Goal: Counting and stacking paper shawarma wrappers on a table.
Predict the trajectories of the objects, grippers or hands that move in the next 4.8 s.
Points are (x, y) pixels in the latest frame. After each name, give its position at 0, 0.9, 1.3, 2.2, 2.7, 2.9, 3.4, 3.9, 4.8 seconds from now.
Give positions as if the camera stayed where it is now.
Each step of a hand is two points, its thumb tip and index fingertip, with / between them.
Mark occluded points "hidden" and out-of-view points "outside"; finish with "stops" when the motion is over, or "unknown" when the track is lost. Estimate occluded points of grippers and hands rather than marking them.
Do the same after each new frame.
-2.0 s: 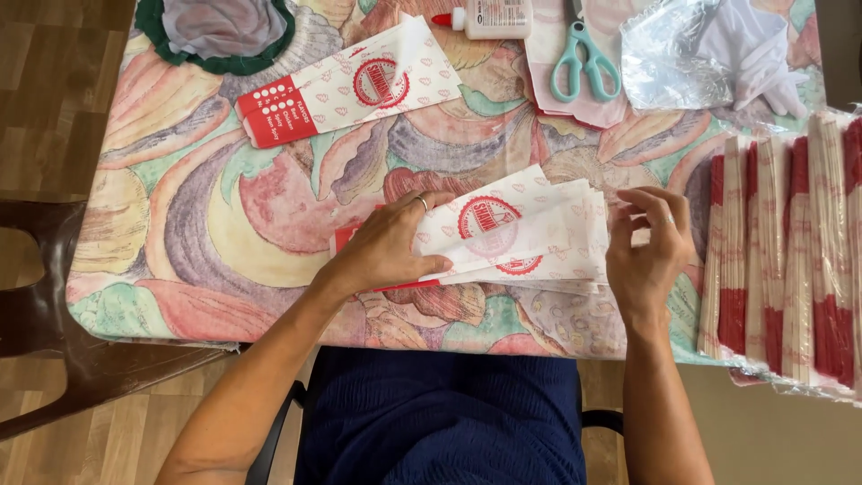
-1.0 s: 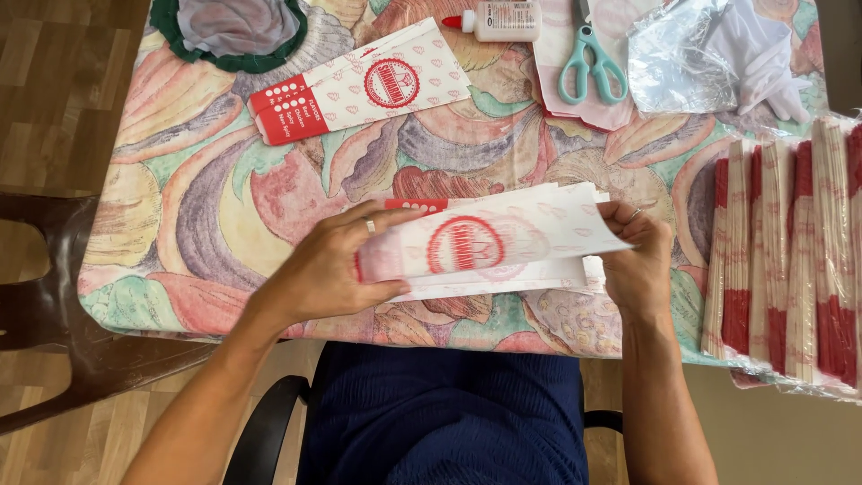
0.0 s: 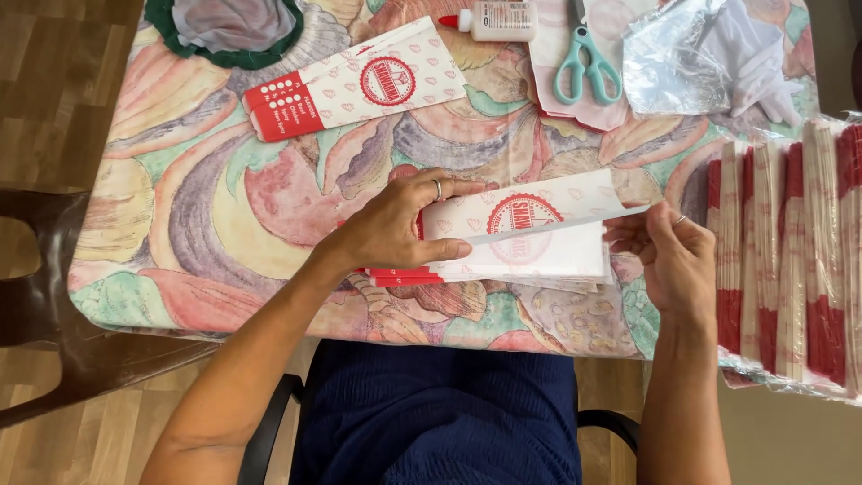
red and white shawarma wrapper: (505, 232) (470, 234) (470, 234) (470, 234) hidden hidden hidden hidden hidden
red and white shawarma wrapper: (358, 86) (366, 79) (367, 85) (441, 159) (446, 218) (278, 230) (380, 252) (443, 263) (270, 258)
red and white shawarma wrapper: hidden hidden hidden hidden (571, 193) (516, 201) (535, 224) hidden hidden
left hand: (464, 254)/(482, 184) (375, 134)/(342, 85) (369, 127)/(345, 61) (403, 192)/(414, 133) (388, 275)/(406, 179) (252, 289)/(248, 201) (335, 296)/(346, 215) (395, 314)/(410, 223) (213, 344)/(187, 249)
right hand: (643, 206)/(615, 218) (460, 257)/(456, 199) (464, 263)/(463, 198) (557, 162)/(580, 130) (589, 204)/(592, 189) (612, 214)/(612, 206) (594, 217)/(580, 211) (536, 252)/(540, 234) (599, 208)/(596, 205)

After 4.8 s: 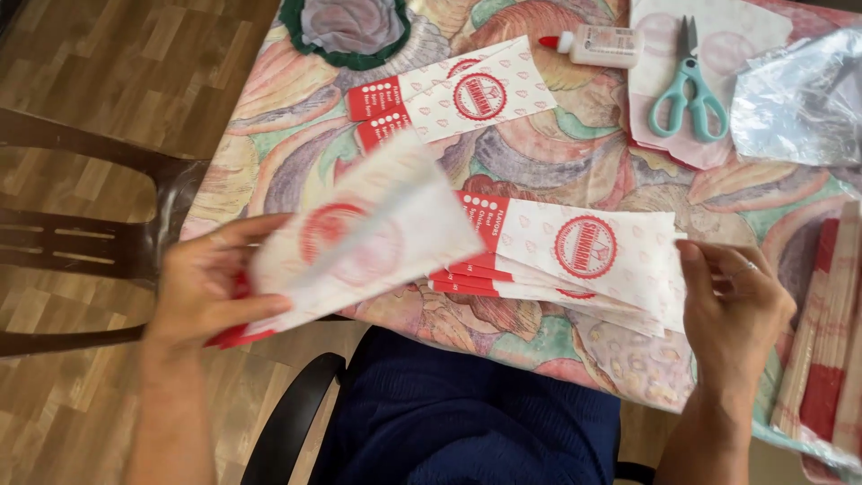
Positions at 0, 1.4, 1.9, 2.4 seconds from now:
red and white shawarma wrapper: (350, 242) (484, 282) (547, 246) (547, 243)
left hand: (290, 310)/(283, 222) (427, 318)/(447, 237) (416, 172)/(404, 132) (430, 139)/(416, 99)
right hand: (683, 247)/(680, 244) (611, 309)/(609, 278) (678, 275)/(672, 282) (528, 287)/(531, 229)

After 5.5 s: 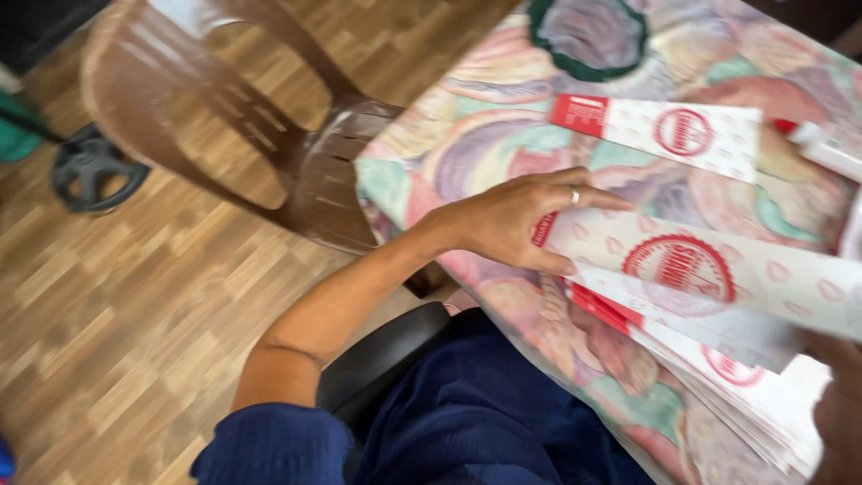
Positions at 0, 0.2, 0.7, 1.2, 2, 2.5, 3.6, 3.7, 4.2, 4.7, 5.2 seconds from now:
red and white shawarma wrapper: (680, 276) (696, 288) (556, 158) (765, 320) (714, 334) (597, 133) (679, 310) (679, 310) (679, 310) hidden hidden
red and white shawarma wrapper: (657, 128) (657, 128) (657, 128) (657, 128) (657, 128) (657, 128) (681, 112) (680, 116) (822, 153) (822, 305) (556, 134)
left hand: (570, 274)/(626, 208) (586, 271)/(656, 215) (496, 181)/(532, 118) (654, 278)/(723, 229) (623, 306)/(705, 256) (510, 164)/(535, 103) (626, 158)/(646, 89) (629, 155)/(647, 89) (734, 157)/(814, 77) (690, 292)/(812, 213) (490, 153)/(538, 74)

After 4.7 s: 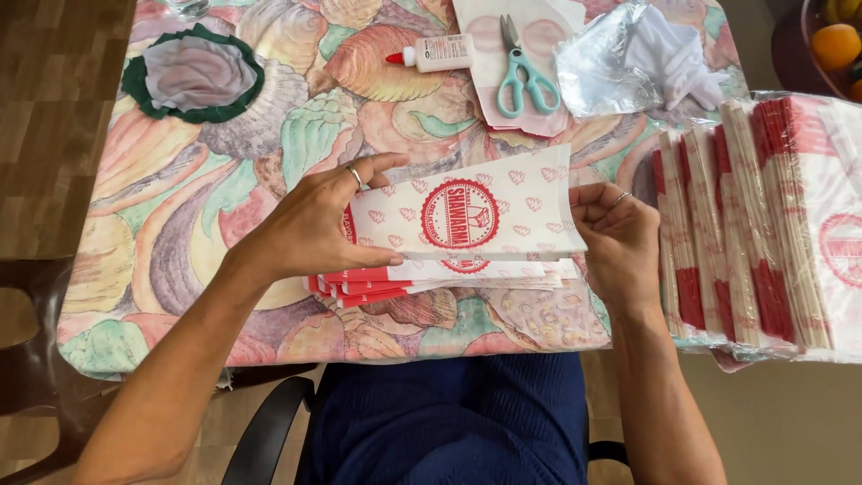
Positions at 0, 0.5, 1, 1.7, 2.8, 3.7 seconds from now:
red and white shawarma wrapper: (455, 216) (187, 233) (449, 221) (442, 236) (426, 245) hidden
left hand: (393, 265)/(404, 157) (151, 286)/(124, 192) (394, 246)/(404, 185) (388, 274)/(392, 201) (360, 280)/(371, 207) unknown
right hand: (554, 213)/(561, 204) (550, 236)/(539, 240) (577, 218)/(573, 204) (512, 237)/(520, 213) (503, 229)/(507, 207) (544, 231)/(540, 200)

